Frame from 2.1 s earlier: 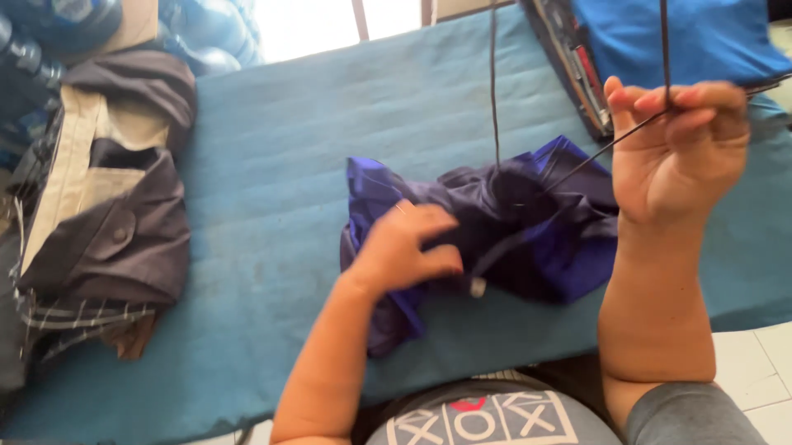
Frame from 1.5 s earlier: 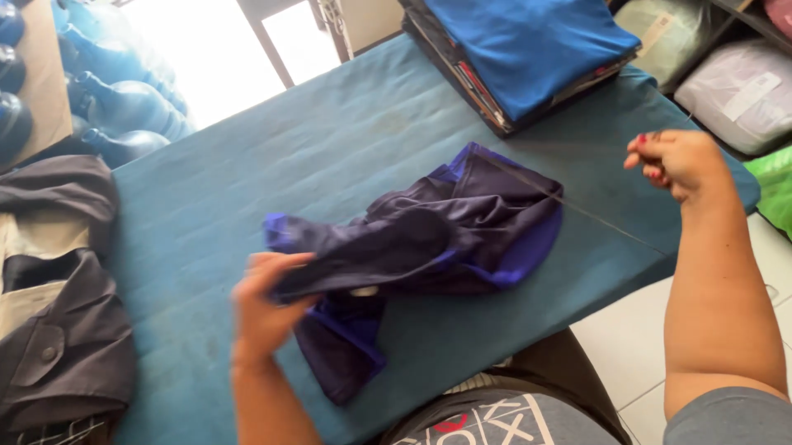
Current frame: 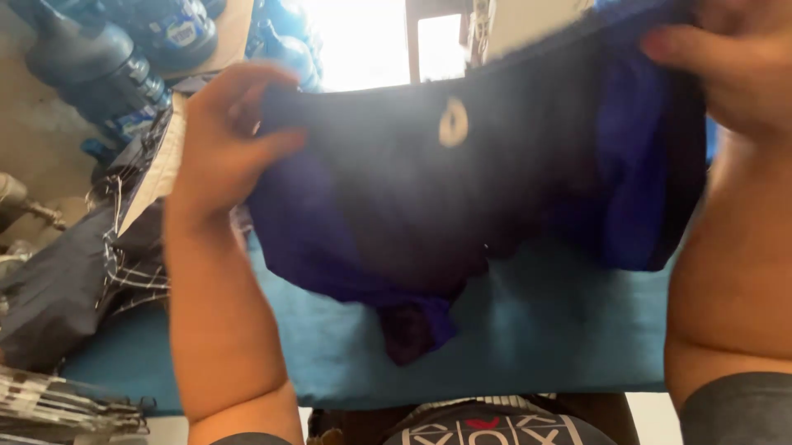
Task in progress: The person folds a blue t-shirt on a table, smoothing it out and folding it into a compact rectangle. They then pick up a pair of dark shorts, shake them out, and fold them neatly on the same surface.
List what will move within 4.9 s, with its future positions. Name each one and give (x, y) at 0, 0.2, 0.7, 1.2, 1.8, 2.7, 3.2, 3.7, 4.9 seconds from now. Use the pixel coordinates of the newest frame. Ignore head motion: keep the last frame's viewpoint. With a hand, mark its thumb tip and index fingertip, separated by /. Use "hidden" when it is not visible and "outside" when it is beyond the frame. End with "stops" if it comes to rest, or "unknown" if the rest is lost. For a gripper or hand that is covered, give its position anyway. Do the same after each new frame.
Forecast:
navy and blue shorts: (464, 185) (456, 196) (462, 63) (485, 257) (478, 174) (462, 123) (452, 60) (484, 143) (452, 241)
left hand: (305, 134)/(291, 84) (356, 113)/(352, 86) outside (344, 163)/(351, 154) (454, 97)/(483, 22) (485, 16)/outside outside (298, 145)/(303, 143) (298, 227)/(287, 225)
right hand: (645, 44)/outside (549, 61)/(535, 34) (649, 30)/(643, 12) (642, 120)/(648, 102) (465, 111)/(534, 30) (582, 203)/outside (594, 30)/(588, 15) (512, 197)/(505, 194) (576, 215)/(582, 195)

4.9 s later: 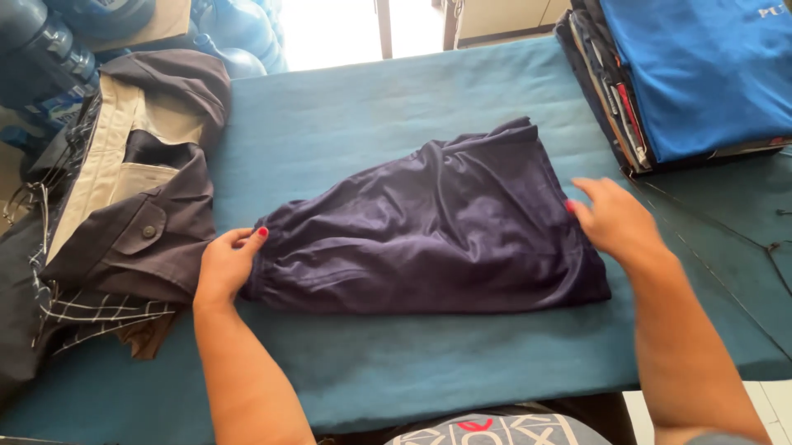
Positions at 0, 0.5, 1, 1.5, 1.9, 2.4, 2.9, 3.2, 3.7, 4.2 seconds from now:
navy and blue shorts: (439, 235) (449, 229) (439, 224) (480, 215) (461, 225) (493, 209) (605, 69) (495, 139) (447, 213) (499, 220)
left hand: (268, 232)/(255, 227) (294, 229)/(289, 197) (304, 211)/(289, 221) (396, 196)/(404, 170) (364, 204)/(390, 169) (384, 140)/(383, 77) outside (355, 63)/(352, 63) (347, 215)/(304, 184) (303, 223)/(293, 172)
right hand: (569, 204)/(575, 181) (484, 335)/(461, 271) (509, 261)/(507, 259) (405, 262)/(430, 179) (463, 209)/(445, 173) (579, 282)/(557, 224) outside (453, 256)/(415, 233) (514, 199)/(521, 155) (696, 147)/(693, 125)

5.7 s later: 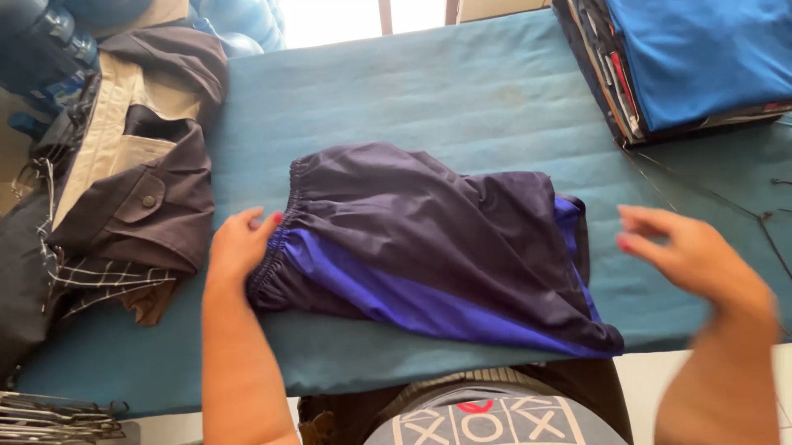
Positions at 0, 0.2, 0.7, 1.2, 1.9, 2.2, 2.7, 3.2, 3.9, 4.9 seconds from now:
navy and blue shorts: (427, 247) (440, 245) (438, 85) (443, 196) (459, 223) (461, 220) (469, 238) (474, 266) (462, 232) (460, 222)
left hand: (277, 213)/(268, 214) (314, 176)/(293, 180) (240, 96)/(213, 68) (286, 221)/(285, 208) (305, 224)/(299, 211) (333, 217)/(325, 203) (311, 243)/(318, 205) (299, 274)/(311, 219) (270, 203)/(259, 178) (252, 182)/(223, 158)
right hand: (620, 246)/(615, 222) (530, 216)/(549, 175) (645, 38)/(650, 12) (575, 241)/(581, 189) (624, 206)/(632, 187) (595, 185)/(599, 179) (665, 222)/(673, 220) (628, 260)/(622, 254) (650, 78)/(646, 85) (660, 71)/(667, 52)

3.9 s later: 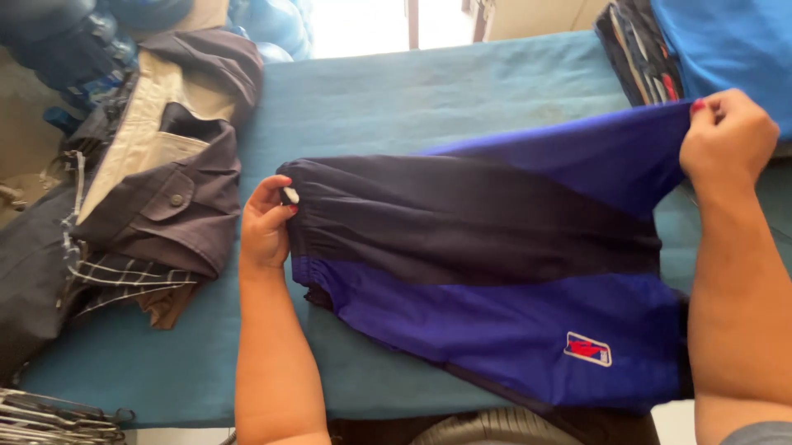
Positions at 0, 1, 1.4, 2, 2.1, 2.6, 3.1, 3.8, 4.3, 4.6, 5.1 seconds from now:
navy and blue shorts: (495, 253) (495, 244) (492, 244) (489, 245) (488, 247) (485, 249) (492, 229) (484, 199) (478, 191) (468, 197) (474, 183)
left hand: (300, 210)/(291, 184) (284, 188)/(258, 162) (290, 170)/(277, 154) (311, 256)/(302, 222) (313, 262)/(302, 227) (303, 253)/(294, 248) (258, 191)/(255, 187) (334, 205)/(320, 162) (339, 238)/(313, 186) (357, 256)/(339, 189) (310, 242)/(293, 195)
right hand: (704, 105)/(698, 113) (718, 99)/(727, 80) (634, 76)/(623, 67) (639, 301)/(642, 264) (634, 351)/(651, 304) (636, 367)/(660, 353) outside/(789, 195) (614, 120)/(617, 92) (615, 154)/(646, 132) (632, 212)/(638, 209) (729, 108)/(720, 114)

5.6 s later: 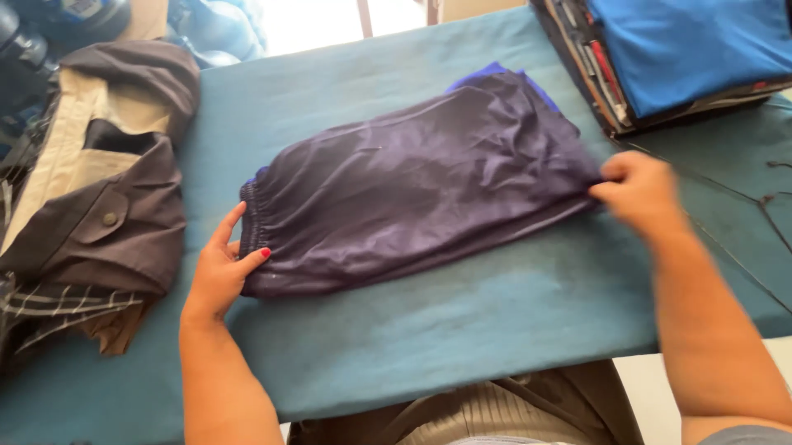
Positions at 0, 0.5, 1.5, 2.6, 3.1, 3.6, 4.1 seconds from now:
navy and blue shorts: (421, 185) (442, 211) (474, 208) (496, 198) (484, 199) (482, 181) (478, 207)
left hand: (268, 251)/(246, 203) (247, 220)/(241, 209) (364, 283)/(357, 227) (374, 160)/(359, 155) (350, 146)/(344, 133) (343, 155)/(321, 148) (320, 170)/(333, 166)
right hand: (603, 188)/(613, 177) (626, 200)/(624, 177) (484, 199)/(490, 198) (572, 93)/(586, 62) (549, 121)/(548, 79) (622, 63)/(616, 60) (579, 186)/(552, 118)

